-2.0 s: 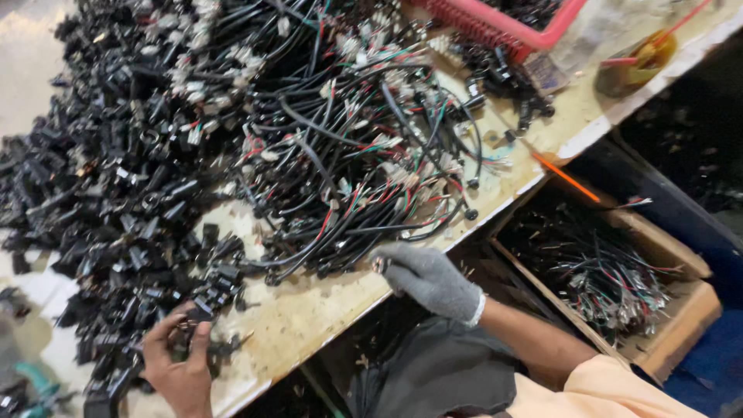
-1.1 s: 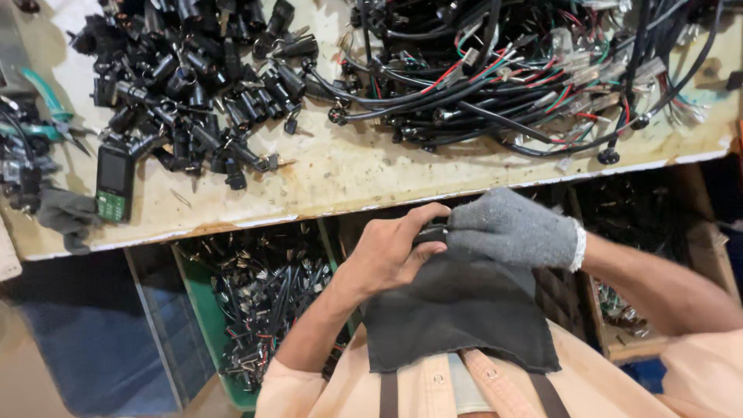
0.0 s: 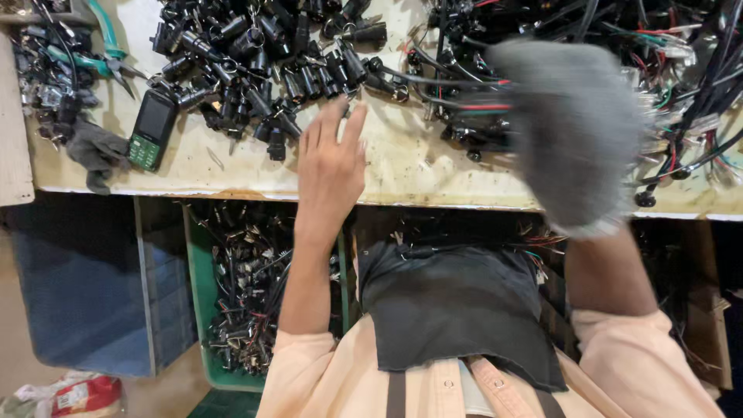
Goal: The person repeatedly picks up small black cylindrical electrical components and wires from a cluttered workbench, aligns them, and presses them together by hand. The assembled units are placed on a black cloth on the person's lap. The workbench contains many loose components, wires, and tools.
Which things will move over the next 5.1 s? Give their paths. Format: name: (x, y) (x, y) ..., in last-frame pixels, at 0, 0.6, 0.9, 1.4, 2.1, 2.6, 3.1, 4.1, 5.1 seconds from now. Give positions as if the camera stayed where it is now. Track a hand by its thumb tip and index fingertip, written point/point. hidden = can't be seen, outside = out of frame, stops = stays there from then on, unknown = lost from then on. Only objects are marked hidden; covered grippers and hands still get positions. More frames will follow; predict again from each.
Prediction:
black key switch barrel: (385, 86) (372, 94) (354, 169) (453, 202) (446, 216) (450, 224) (463, 221) (455, 241) hidden
black cable with round contact cap: (476, 104) (567, 312) (501, 191) (482, 199) (473, 215) (480, 227) (489, 222) (483, 238) hidden
left hand: (358, 148)/(358, 108) (379, 102)/(370, 77) (370, 181)/(354, 154) (467, 221)/(473, 172) (456, 233)/(455, 193) (463, 238)/(463, 205) (458, 236)/(469, 199) (453, 252)/(454, 225) (357, 87)/(360, 56)
right hand: (525, 106)/(521, 78) (711, 187)/(715, 155) (512, 190)/(501, 174) (492, 211)/(487, 203) (476, 218)/(475, 197) (464, 239)/(486, 212) (479, 228)/(482, 213) (502, 223)/(505, 192) (522, 110)/(539, 108)

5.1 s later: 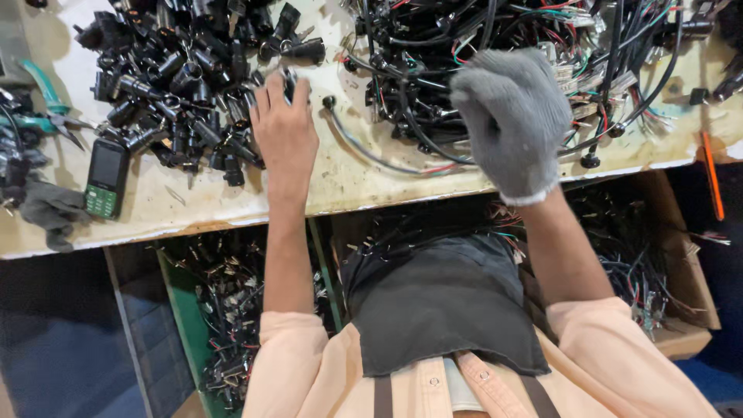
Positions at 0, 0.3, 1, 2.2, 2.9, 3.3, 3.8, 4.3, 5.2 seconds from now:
black key switch barrel: (288, 91) (289, 107) (340, 137) (405, 202) (420, 214) (426, 228) hidden hidden hidden
black cable with round contact cap: (377, 161) (432, 169) (467, 193) (422, 192) (439, 208) (445, 222) hidden hidden hidden
black cable with round contact cap: hidden hidden hidden hidden hidden hidden hidden (495, 159) (422, 196)
left hand: (306, 103)/(302, 73) (302, 127)/(307, 95) (346, 147)/(335, 120) (416, 210)/(406, 178) (433, 226)/(430, 197) (440, 237)/(438, 206) (426, 266)/(422, 251) (360, 153)/(346, 116) (427, 213)/(418, 175)
right hand: (450, 96)/(464, 91) (354, 168)/(346, 140) (528, 126)/(519, 79) (434, 212)/(433, 200) (451, 224)/(445, 212) (448, 229)/(461, 230) (438, 194)/(436, 169) (508, 127)/(533, 90) (439, 198)/(444, 184)

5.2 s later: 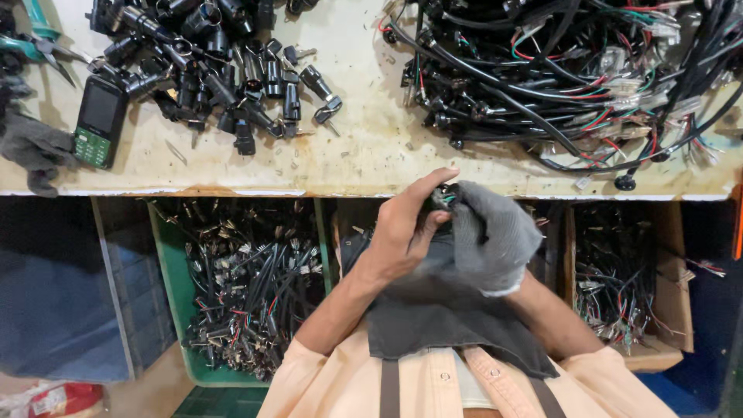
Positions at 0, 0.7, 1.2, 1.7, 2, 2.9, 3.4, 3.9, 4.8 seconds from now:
black key switch barrel: (433, 200) (440, 197) (440, 200) (448, 195) (438, 200) (417, 225) hidden hidden hidden
black cable with round contact cap: (450, 197) (442, 219) (463, 193) (483, 287) (491, 302) (483, 241) (478, 241) hidden hidden
black key switch barrel: hidden hidden hidden hidden hidden hidden hidden outside (447, 237)
black cable with round contact cap: hidden hidden hidden hidden hidden hidden hidden (490, 221) (562, 212)
left hand: (446, 211)/(445, 172) (429, 208)/(435, 179) (451, 207)/(438, 181) (458, 201)/(447, 173) (446, 207)/(438, 177) (433, 255)/(432, 236) (394, 129)/(391, 107) outside (458, 251)/(462, 204)
right hand: (464, 201)/(473, 187) (447, 228)/(453, 220) (465, 205)/(478, 193) (473, 204)/(480, 190) (461, 206)/(465, 191) (496, 177)/(504, 153) unknown

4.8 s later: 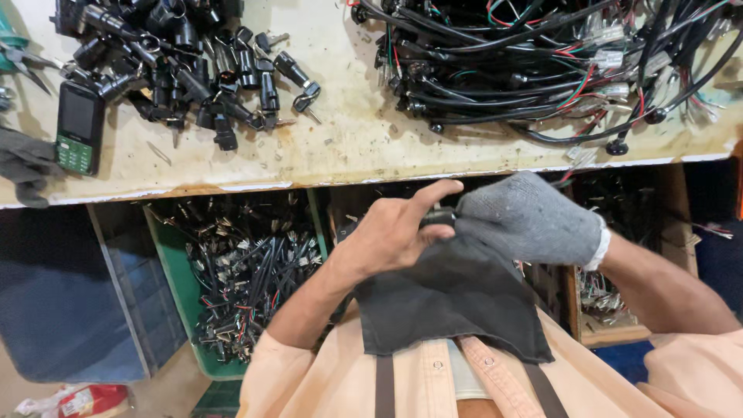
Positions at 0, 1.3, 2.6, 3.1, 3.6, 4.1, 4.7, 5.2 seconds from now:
black key switch barrel: (291, 70) (291, 70) (356, 185) (364, 179) (385, 187) (413, 224) (416, 225) (404, 212)
black cable with round contact cap: hidden hidden (397, 47) (388, 167) (411, 175) (464, 197) (468, 219) (450, 216)
left hand: (452, 232)/(451, 184) (356, 139)/(335, 105) (377, 175)/(375, 167) (382, 175)/(367, 152) (406, 189)/(386, 167) (431, 237)/(418, 196) (434, 239)/(426, 196) (420, 219)/(414, 197)

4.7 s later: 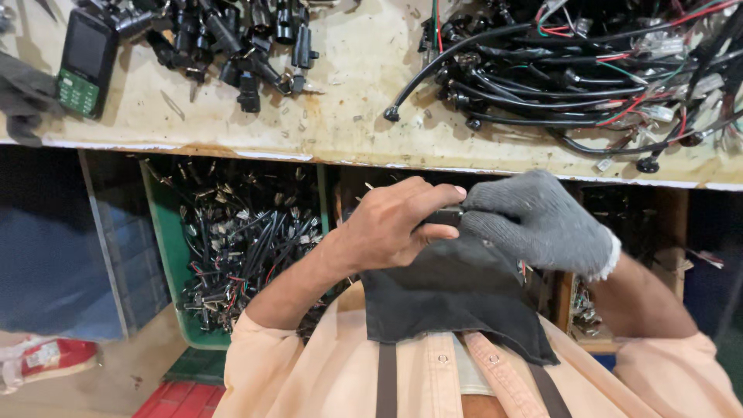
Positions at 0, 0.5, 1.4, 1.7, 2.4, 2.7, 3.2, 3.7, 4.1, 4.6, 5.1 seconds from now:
black key switch barrel: (443, 217) (430, 203) hidden hidden hidden hidden hidden hidden hidden hidden hidden
black cable with round contact cap: (493, 218) (475, 212) hidden hidden hidden hidden hidden hidden hidden hidden hidden
black key switch barrel: (303, 48) (303, 48) (303, 48) (326, 69) (445, 186) (448, 214) (436, 228) hidden hidden hidden hidden
black cable with round contact cap: hidden hidden (546, 116) (541, 226) (465, 184) (520, 256) (487, 239) hidden hidden hidden hidden
black key switch barrel: hidden hidden hidden hidden (270, 75) (270, 75) (270, 75) (281, 82) (331, 73) (428, 182) (450, 227)
black cable with round contact cap: (455, 49) (455, 49) (455, 49) (455, 49) (455, 49) (455, 49) (455, 49) (596, 65) (503, 164) (471, 176) (467, 218)
left hand: (456, 233)/(457, 189) (441, 212)/(440, 188) (328, 68)/(298, 47) (345, 88)/(318, 67) (448, 202)/(456, 165) (454, 230)/(456, 193) (447, 240)/(435, 229) (302, 71)/(261, 44) (345, 93)/(321, 53) (439, 192)/(447, 152) (456, 238)/(454, 194)
right hand: (471, 220)/(468, 213) (479, 194)/(482, 170) (557, 100)/(545, 73) (536, 163)/(551, 112) (471, 205)/(485, 201) (472, 218)/(476, 215) (446, 127)/(433, 101) (701, 118)/(713, 92) (500, 159)/(490, 141) (473, 189)/(474, 175) (470, 228)/(488, 223)

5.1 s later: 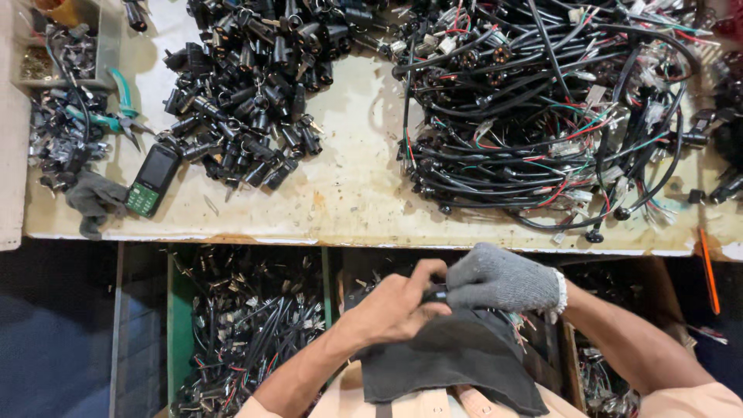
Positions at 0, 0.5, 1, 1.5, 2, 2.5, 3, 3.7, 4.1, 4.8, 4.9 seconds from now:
bunch of black key switch barrels: (241, 128) (241, 128) (327, 133) (360, 153) stops
black key switch barrel: hidden hidden hidden hidden (220, 212) (204, 216) (353, 224) (361, 237) (354, 236) (430, 262) (432, 277)
black cable with round contact cap: hidden hidden hidden hidden hidden hidden (426, 194) (446, 206) (468, 217) (560, 272) (538, 261)
left hand: (444, 309)/(439, 269) (325, 168)/(319, 146) (347, 114)/(317, 91) (352, 146)/(324, 124) (199, 189)/(165, 179) (213, 197)/(205, 198) (373, 217)/(372, 207) (364, 239)/(372, 233) (366, 236)/(363, 221) (439, 274)/(437, 246) (443, 289)/(440, 258)
right hand: (456, 299)/(473, 295) (452, 259)/(451, 240) (466, 202)/(470, 180) (460, 198)/(464, 174) (483, 190)/(486, 191) (491, 205)/(486, 192) (443, 202)/(445, 193) (522, 231)/(524, 224) (392, 211)/(384, 194) (441, 295)/(457, 267) (451, 298)/(466, 284)

